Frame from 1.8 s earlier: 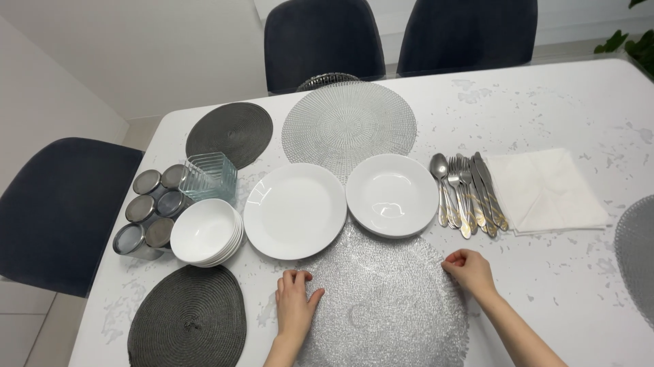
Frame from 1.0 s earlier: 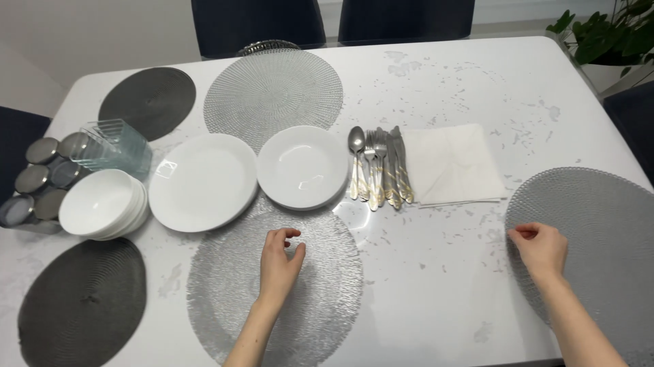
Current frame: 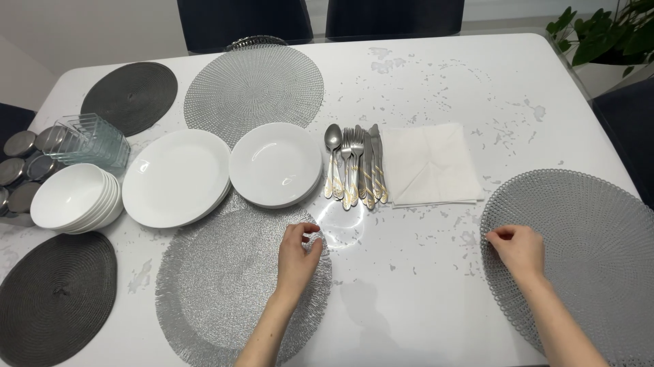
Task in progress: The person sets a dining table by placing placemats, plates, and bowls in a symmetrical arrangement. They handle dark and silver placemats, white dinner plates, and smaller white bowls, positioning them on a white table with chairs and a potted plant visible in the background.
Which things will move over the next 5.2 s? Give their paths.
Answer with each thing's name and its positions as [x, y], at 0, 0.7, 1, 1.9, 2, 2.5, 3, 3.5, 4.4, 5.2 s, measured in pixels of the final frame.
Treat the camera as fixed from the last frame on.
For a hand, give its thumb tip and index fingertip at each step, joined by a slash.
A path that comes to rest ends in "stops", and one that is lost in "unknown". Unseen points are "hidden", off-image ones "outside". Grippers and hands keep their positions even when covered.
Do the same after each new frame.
round silver perforated placemat: [577, 265] [582, 288] [530, 291] [492, 258] [492, 258] [488, 245] [478, 166] [466, 79] [431, 87] [429, 96]
left hand: [319, 240]/[319, 231] [467, 260]/[446, 233] [478, 268]/[462, 241] [429, 255]/[446, 222] [430, 254]/[446, 223] [411, 225]/[422, 211] [371, 158]/[369, 160] [393, 128]/[391, 119] [384, 109]/[380, 112] [372, 120]/[366, 126]
right hand: [488, 234]/[490, 235] [553, 202]/[546, 207] [503, 199]/[500, 208] [506, 257]/[573, 251] [506, 257]/[578, 253] [543, 243]/[541, 235] [558, 201]/[574, 200] [514, 118]/[510, 114] [446, 155]/[462, 140] [444, 169]/[448, 161]

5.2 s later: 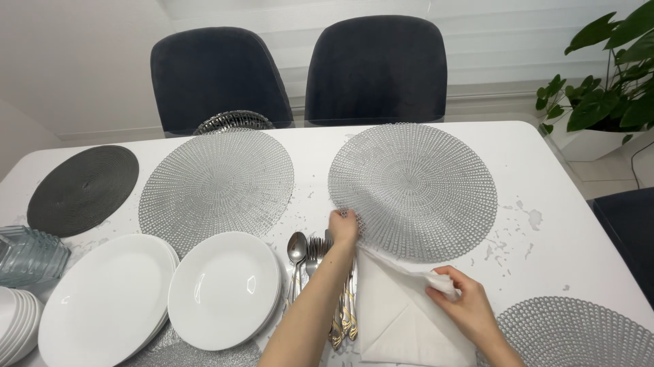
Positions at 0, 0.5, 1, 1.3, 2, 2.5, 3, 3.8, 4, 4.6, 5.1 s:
round silver perforated placemat: [572, 337] [572, 337] [572, 337] [572, 337] outside outside outside outside outside outside outside
stack of white napkins: [412, 304] [417, 289] [414, 288] [414, 277] stops
left hand: [350, 210]/[346, 214] [351, 217]/[351, 216] [338, 233]/[336, 219] [318, 293]/[321, 273] outside outside outside outside outside outside outside
right hand: [427, 291]/[432, 280] [434, 261]/[441, 252] [439, 259]/[460, 233] [485, 330]/[489, 316] outside outside outside outside outside outside outside

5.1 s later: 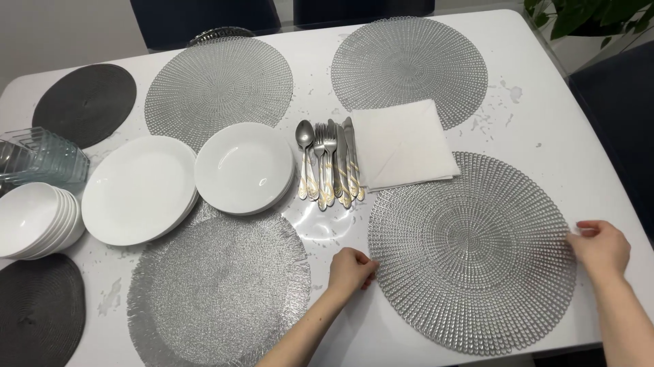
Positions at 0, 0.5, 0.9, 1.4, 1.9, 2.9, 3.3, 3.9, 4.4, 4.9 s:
round silver perforated placemat: [409, 70] [409, 70] [409, 71] [415, 71] [426, 71] [428, 75] [437, 72] stops
round silver perforated placemat: [471, 247] [470, 250] [468, 253] [468, 254] [477, 254] [486, 255] [499, 251] [505, 236] stops
shiny silver fringed placemat: [219, 294] [219, 294] [219, 294] [219, 294] [219, 294] [219, 294] [219, 294] [219, 294] [248, 290] [273, 288]
left hand: [377, 263]/[374, 277] [375, 248]/[369, 260] [377, 250]/[369, 260] [377, 249]/[369, 259] [383, 247]/[377, 257] [386, 247]/[381, 256] [384, 250]/[384, 257] [214, 264]/[218, 269] [146, 276]/[145, 272] [164, 280]/[161, 287]
right hand: [570, 236]/[578, 227] [482, 140]/[483, 129] [453, 134]/[458, 110] [450, 131]/[464, 109] [454, 133]/[470, 113] [460, 133]/[475, 112] [451, 127]/[460, 102] [333, 229]/[331, 225] [321, 264]/[331, 268] [321, 262]/[332, 270]

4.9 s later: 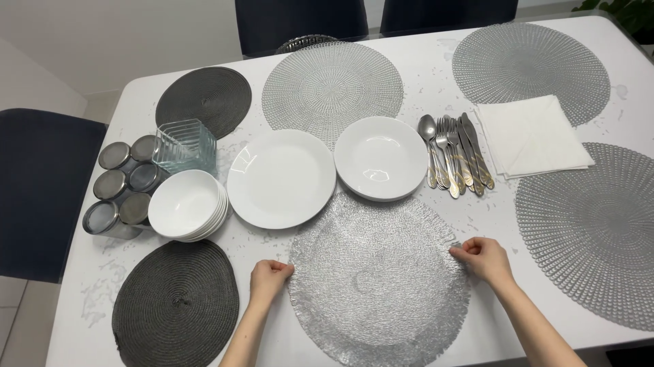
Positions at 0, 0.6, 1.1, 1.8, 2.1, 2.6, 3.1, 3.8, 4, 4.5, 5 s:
round silver perforated placemat: [332, 93] [332, 93] [332, 93] [333, 99] [339, 96] [353, 93] [355, 86] [356, 89] stops
shiny silver fringed placemat: [378, 279] [386, 278] [389, 264] stops
left hand: [293, 267]/[290, 274] [299, 275]/[297, 281] [286, 167]/[285, 165] [269, 133]/[258, 131] [274, 127]/[265, 128] [293, 124]/[284, 123] [327, 129]/[305, 106] [328, 137]/[306, 112] [326, 135]/[306, 112] [325, 158]/[316, 145] [325, 272]/[307, 247]
right hand: [449, 250]/[462, 257] [452, 245]/[467, 249] [447, 146]/[446, 144] [412, 117]/[390, 102] [422, 116]/[397, 101] [438, 116]/[411, 102] [370, 114]/[377, 127] [365, 126]/[375, 132] [367, 125]/[372, 127] [439, 159]/[435, 150] [442, 233]/[460, 231]

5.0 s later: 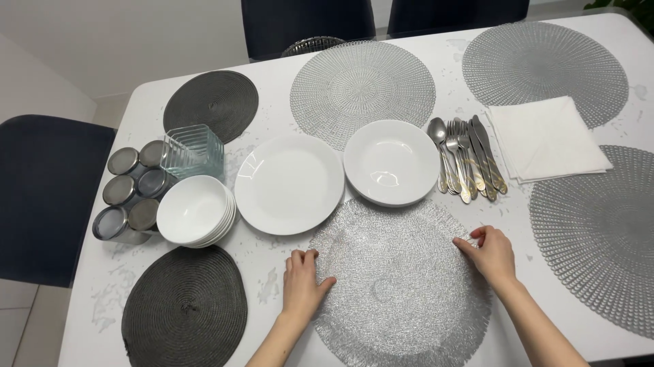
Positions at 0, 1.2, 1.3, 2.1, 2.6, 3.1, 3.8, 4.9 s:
round dark woven placemat: [186, 309] [186, 309] [186, 309] [205, 313] [214, 315] [202, 305] stops
left hand: [335, 280]/[316, 254] [239, 273]/[233, 271] [214, 280]/[201, 273] [151, 293]/[149, 289] [165, 285]/[165, 280] [113, 247]/[116, 241] [173, 134]/[179, 127] [177, 136]/[181, 125]
right hand: [455, 240]/[474, 238] [440, 219]/[449, 218] [427, 218]/[435, 214] [246, 283]/[254, 282] [262, 293]/[269, 292] [254, 248]/[263, 253] [263, 140]/[254, 132] [260, 139]/[253, 122]

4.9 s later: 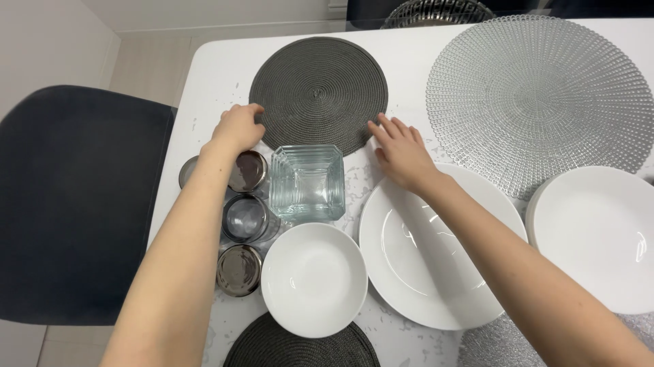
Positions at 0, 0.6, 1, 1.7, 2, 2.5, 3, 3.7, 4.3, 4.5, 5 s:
large white dinner plate: [443, 246] [443, 246] [443, 246] [414, 228] [417, 225] [432, 232] [472, 266] [469, 230] [390, 77] [354, 53] [321, 84]
left hand: [258, 127]/[261, 110] [340, 222]/[346, 196] [456, 328]/[457, 311] [413, 293]/[426, 309] [417, 293]/[430, 307] [437, 302]/[450, 328] [480, 361]/outside [461, 325]/[463, 362] [282, 246]/[319, 272] [259, 234]/[295, 256] [241, 231]/[280, 248]
right hand: [379, 151]/[369, 124] [543, 294]/[541, 250] outside/[648, 330] outside/[644, 346] outside/[637, 340] outside/[639, 343] outside/[592, 341] [542, 337]/[536, 309] [431, 155]/[434, 135] [392, 113]/[397, 108] [352, 124]/[356, 118]

